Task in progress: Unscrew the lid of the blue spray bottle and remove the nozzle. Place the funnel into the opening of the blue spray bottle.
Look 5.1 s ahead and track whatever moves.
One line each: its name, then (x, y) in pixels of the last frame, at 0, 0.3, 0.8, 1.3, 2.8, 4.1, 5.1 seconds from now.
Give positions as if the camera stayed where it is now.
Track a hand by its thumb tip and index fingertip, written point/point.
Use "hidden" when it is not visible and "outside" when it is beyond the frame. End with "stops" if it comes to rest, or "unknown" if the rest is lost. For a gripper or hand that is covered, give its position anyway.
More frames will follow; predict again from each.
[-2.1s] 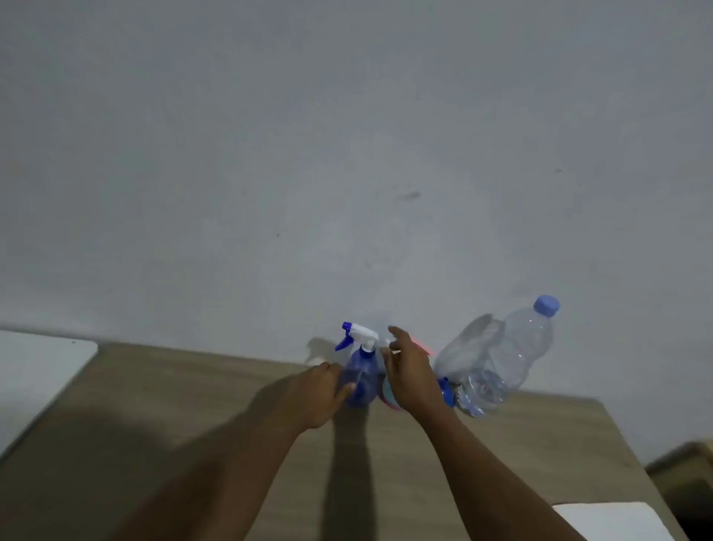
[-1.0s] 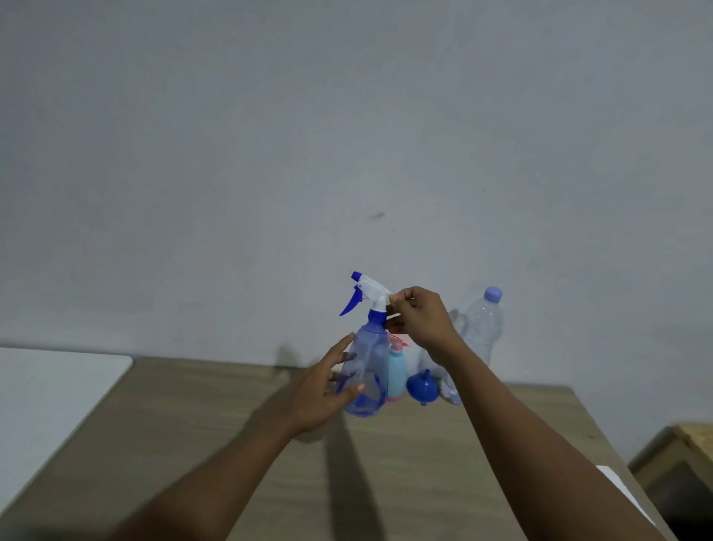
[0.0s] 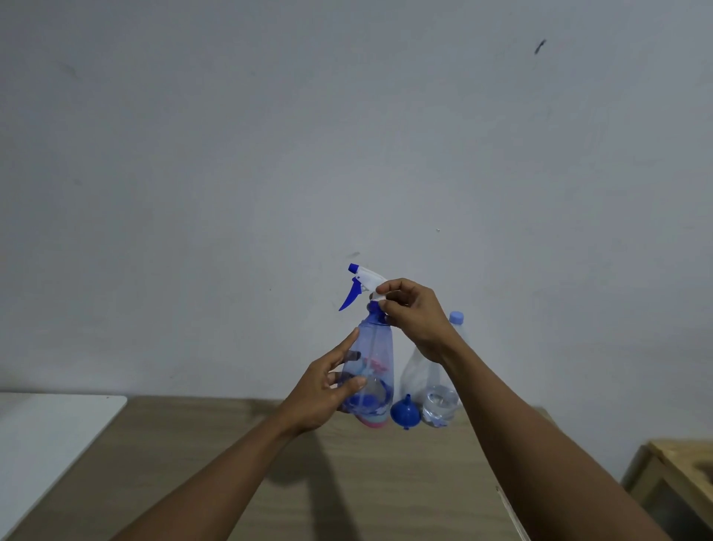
translucent blue spray bottle: (370, 366) (367, 359) (368, 358) (366, 360) (328, 488) (329, 491) (332, 484)
white and blue spray nozzle: (368, 280) (367, 275) (365, 275) (361, 278) (404, 468) (402, 477) (402, 477)
blue plastic funnel: (405, 413) (405, 413) (405, 413) (405, 413) (405, 413) (402, 406) (351, 413)
left hand: (366, 373)/(357, 329) (364, 369)/(353, 324) (365, 367)/(355, 324) (363, 371)/(352, 329) (330, 506)/(316, 464) (333, 501)/(306, 470) (322, 505)/(323, 456)
right hand: (378, 303)/(376, 295) (380, 300)/(375, 289) (374, 297)/(373, 289) (376, 301)/(369, 290) (413, 471)/(409, 467) (407, 425)/(405, 423) (374, 420)/(366, 418)

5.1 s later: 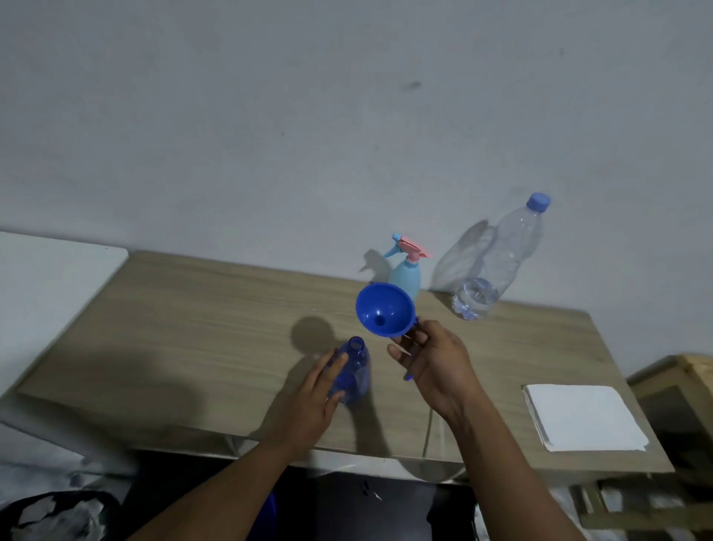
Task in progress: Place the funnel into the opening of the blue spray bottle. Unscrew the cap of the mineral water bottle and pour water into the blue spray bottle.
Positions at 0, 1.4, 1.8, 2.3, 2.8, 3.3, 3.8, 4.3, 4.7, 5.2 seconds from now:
blue plastic funnel: (385, 310) (360, 331) stops
clear plastic water bottle: (502, 259) (502, 259) (502, 259) (508, 262) (546, 341) (561, 379) (558, 383) (559, 380) (544, 377) (544, 377)
light blue bottle cap: (538, 202) (538, 202) (538, 202) (538, 206) (598, 278) (614, 323) (628, 322) stops
left hand: (341, 392)/(347, 350) (359, 420)/(339, 382) (498, 346)/(490, 323) (509, 249)/(498, 228) (562, 334)/(547, 302) (547, 367)/(575, 335) (538, 367)/(558, 331) stops
right hand: (414, 323)/(404, 320) (479, 344)/(473, 344) (568, 279)/(559, 282) (547, 249)/(539, 234) (598, 326)/(593, 305) (632, 350)/(631, 329) (600, 327)/(619, 324) (602, 329)/(615, 308) (623, 323)/(603, 309) (628, 316)/(605, 309)

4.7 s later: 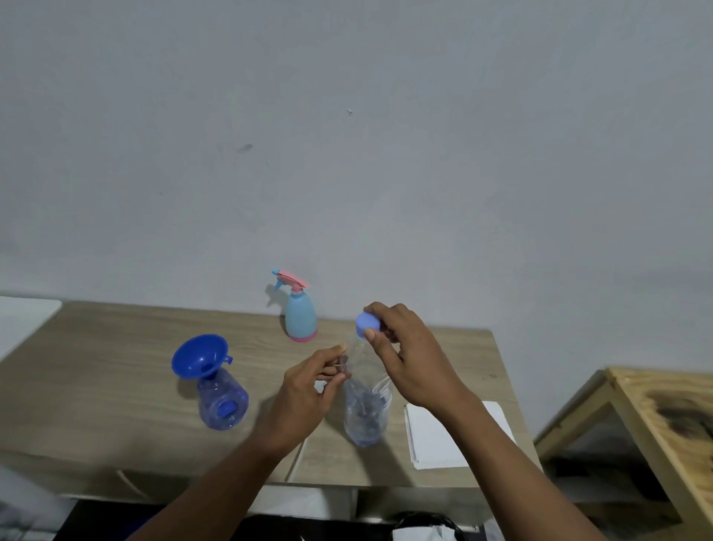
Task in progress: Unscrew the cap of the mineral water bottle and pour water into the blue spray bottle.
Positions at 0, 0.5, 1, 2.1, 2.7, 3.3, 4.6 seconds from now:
clear plastic water bottle: (367, 389) (369, 389) (370, 390) (371, 381) (374, 379) (303, 387) (286, 408)
light blue bottle cap: (368, 323) (370, 324) (369, 324) (399, 469) stops
left hand: (344, 380)/(345, 342) (347, 378)/(346, 341) (343, 379)/(346, 343) (343, 375)/(345, 342) (348, 373)/(353, 345) (201, 373)/(169, 326) (186, 377)/(187, 338)
right hand: (366, 328)/(364, 318) (370, 321)/(367, 318) (372, 329)/(364, 308) (397, 479)/(399, 457) (354, 385)/(387, 340) (274, 380)/(296, 329) (239, 398)/(251, 350)

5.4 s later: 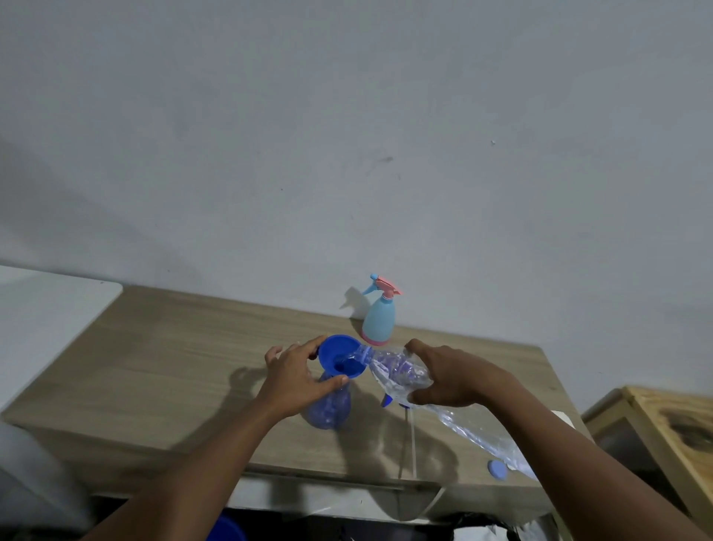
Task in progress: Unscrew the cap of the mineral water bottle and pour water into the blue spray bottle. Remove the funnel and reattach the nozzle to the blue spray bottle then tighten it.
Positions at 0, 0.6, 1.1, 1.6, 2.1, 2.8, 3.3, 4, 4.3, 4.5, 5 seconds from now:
white and blue spray nozzle: (390, 399) (390, 399) (390, 399) (390, 399) (390, 399) (390, 399) (390, 399) (402, 389) (402, 390) (403, 391) (417, 330)
blue plastic funnel: (342, 356) (341, 355) (344, 357) (343, 356) (344, 356) (376, 417) (377, 413) (362, 438) stops
clear plastic water bottle: (446, 404) (474, 385) (488, 381) (493, 374) stops
left hand: (348, 374)/(332, 336) (348, 374)/(332, 336) (349, 373)/(335, 338) (348, 372)/(333, 335) (342, 377)/(323, 329) (337, 387)/(333, 364) (337, 385)/(332, 363) (335, 387)/(331, 365) (332, 390)/(329, 363) (331, 390)/(330, 360) (331, 409)/(332, 366)
right hand: (408, 392)/(403, 347) (457, 365)/(482, 335) (483, 375)/(526, 357) (415, 371)/(410, 377) (373, 361)/(367, 370) (398, 421)/(392, 429) (392, 428)/(388, 433) (410, 403)/(406, 396) (405, 389)/(413, 378) (403, 391)/(402, 389) (411, 340)/(422, 320)

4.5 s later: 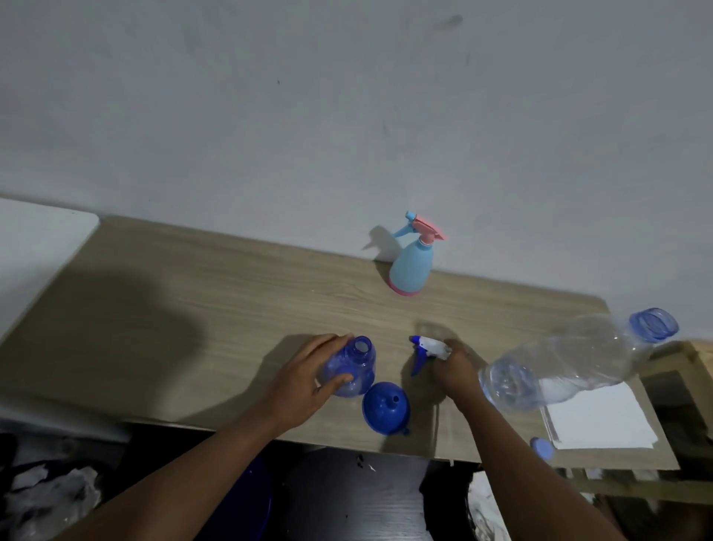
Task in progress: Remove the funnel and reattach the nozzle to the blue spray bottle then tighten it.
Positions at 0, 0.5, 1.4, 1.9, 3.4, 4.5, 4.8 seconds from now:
translucent blue spray bottle: (351, 368) (354, 368) (378, 378) (425, 389) (454, 402) (458, 386) (456, 400)
white and blue spray nozzle: (432, 347) (454, 282) (562, 137) (467, 241) (512, 221) (527, 221) (512, 225)
left hand: (350, 371)/(349, 333) (350, 388)/(352, 336) (374, 386)/(375, 326) (425, 388)/(420, 307) (458, 398)/(445, 290) (466, 389)/(456, 284) (465, 399)/(460, 298)
right hand: (436, 359)/(434, 354) (455, 306)/(471, 280) (531, 206)/(590, 143) (477, 288)/(492, 223) (526, 284)/(496, 273) (518, 281)/(512, 259) (496, 286)/(496, 266)

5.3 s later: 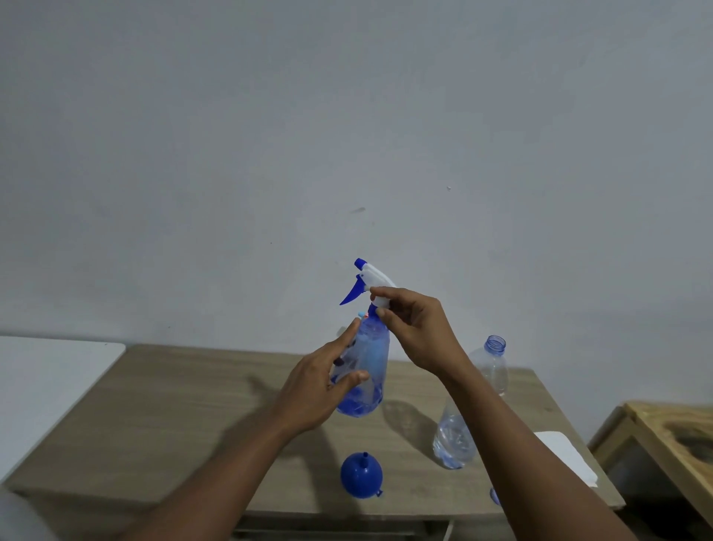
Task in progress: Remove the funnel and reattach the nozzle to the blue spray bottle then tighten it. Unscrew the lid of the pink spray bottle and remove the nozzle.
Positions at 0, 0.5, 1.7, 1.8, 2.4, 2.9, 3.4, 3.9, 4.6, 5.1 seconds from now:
translucent blue spray bottle: (363, 367) (369, 375) (415, 530) (414, 520) (334, 354) (322, 350) (323, 344) stops
white and blue spray nozzle: (375, 279) (381, 288) (399, 424) (400, 416) (336, 320) (321, 313) stops
left hand: (367, 369)/(353, 315) (373, 380)/(360, 337) (295, 478)/(270, 437) (296, 474)/(270, 433) (296, 462)/(273, 431) (295, 459)/(272, 431) (315, 420)/(307, 403) (365, 365)/(360, 339) (374, 375)/(363, 336) (381, 362)/(367, 314)
right hand: (381, 312)/(372, 292) (373, 307)/(399, 279) (390, 417)/(391, 447) (392, 408)/(394, 425) (336, 328)/(338, 329) (327, 319)/(324, 309) (377, 366)/(383, 360) (382, 328)/(381, 323) (390, 311)/(386, 324) (389, 298)/(379, 296)

